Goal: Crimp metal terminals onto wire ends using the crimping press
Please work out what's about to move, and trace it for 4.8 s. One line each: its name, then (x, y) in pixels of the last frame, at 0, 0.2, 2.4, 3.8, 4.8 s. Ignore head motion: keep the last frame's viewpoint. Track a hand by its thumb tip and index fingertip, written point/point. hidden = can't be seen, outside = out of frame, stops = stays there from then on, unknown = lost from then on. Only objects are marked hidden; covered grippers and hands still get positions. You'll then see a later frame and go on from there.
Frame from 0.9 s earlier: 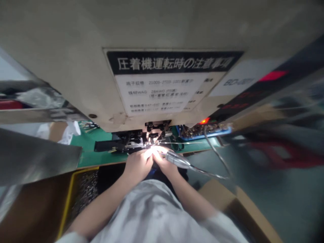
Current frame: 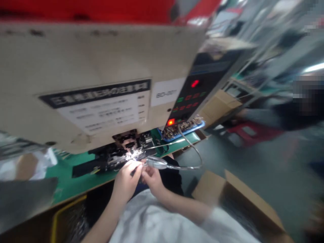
short multi-wire cable: (139, 168) (148, 171) hidden hidden hidden
short multi-wire cable: hidden hidden hidden (121, 194) (125, 182)
left hand: (140, 166)/(143, 165) (148, 174)/(151, 170) (78, 147)/(80, 145) (120, 196)/(119, 195) (123, 180)/(127, 182)
right hand: (142, 170)/(141, 169) (145, 176)/(142, 174) unknown

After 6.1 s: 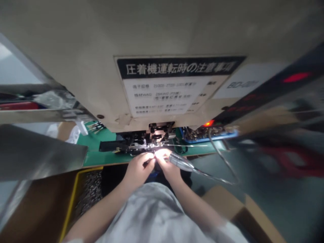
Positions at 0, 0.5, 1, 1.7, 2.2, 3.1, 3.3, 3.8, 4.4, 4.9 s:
left hand: (153, 159)/(155, 160) (153, 157)/(156, 157) (151, 156)/(154, 156) (151, 157)/(155, 154) (154, 157)/(157, 154) (152, 156)/(155, 153) stops
right hand: (156, 155)/(156, 154) (156, 153)/(156, 155) (155, 153)/(154, 149) (155, 153)/(156, 151) (156, 153)/(156, 152) (155, 152)/(154, 149) (155, 152)/(155, 150) (156, 153)/(155, 152) (156, 153)/(154, 151) (154, 152)/(153, 148)

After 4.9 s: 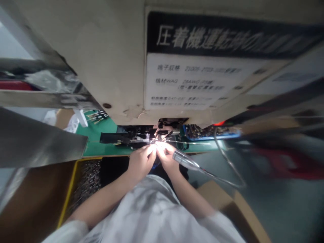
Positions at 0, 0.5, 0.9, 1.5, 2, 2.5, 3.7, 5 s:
short multi-wire cable: (155, 146) (155, 149) (156, 149) (155, 148) (155, 149) (156, 148) (212, 172) hidden
left hand: (153, 150)/(156, 149) (153, 152)/(156, 149) (154, 152)/(158, 150) (153, 151)/(157, 147) (153, 152)/(157, 149) (154, 152)/(158, 150) (164, 174)/(165, 172) (105, 142)/(108, 137)
right hand: (157, 148)/(156, 143) (156, 148)/(157, 146) (158, 148)/(158, 146) (157, 148)/(156, 143) (157, 149)/(157, 146) (157, 148)/(156, 144) (220, 163)/(213, 167) unknown

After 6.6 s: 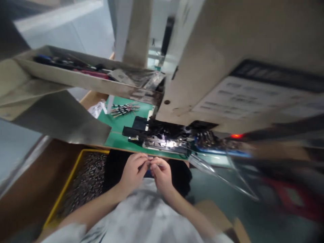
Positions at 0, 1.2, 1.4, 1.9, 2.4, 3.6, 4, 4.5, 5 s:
short multi-wire cable: (150, 159) (172, 151) (172, 150) (173, 150) (174, 148) (171, 152) (171, 151) stops
left hand: (149, 162)/(152, 161) (169, 156)/(171, 155) (170, 156)/(171, 155) (171, 155)/(172, 154) (171, 154)/(173, 153) (169, 157)/(169, 159) (168, 154)/(170, 156) (167, 152)/(169, 152) (167, 151)/(168, 151)
right hand: (152, 164)/(151, 165) (175, 153)/(172, 147) (175, 153)/(172, 146) (175, 152)/(173, 146) (175, 152)/(173, 145) (173, 153)/(173, 155) (173, 151)/(171, 149) (172, 149)/(170, 145) (172, 151)/(171, 148)

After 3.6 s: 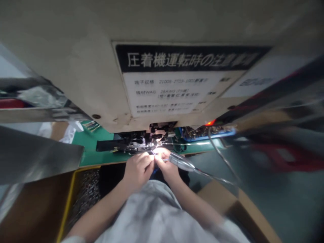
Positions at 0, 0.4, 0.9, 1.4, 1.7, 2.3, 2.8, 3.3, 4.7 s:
left hand: (152, 160)/(153, 162) (151, 157)/(154, 158) (150, 156)/(152, 155) (149, 154)/(151, 153) (150, 158)/(153, 156) (151, 157)/(153, 158) (152, 157)/(152, 160) (150, 157)/(152, 157) (151, 155)/(153, 153)
right hand: (155, 155)/(156, 157) (155, 153)/(154, 150) (153, 152)/(151, 147) (154, 153)/(153, 149) (152, 155)/(154, 157) (155, 153)/(153, 150) (155, 153)/(153, 149) stops

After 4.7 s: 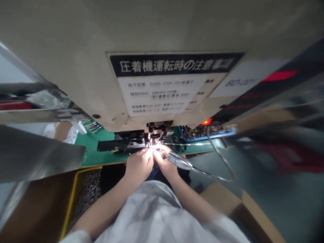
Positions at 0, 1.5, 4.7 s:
left hand: (150, 155)/(153, 153) (151, 155)/(155, 153) (104, 139)/(106, 139)

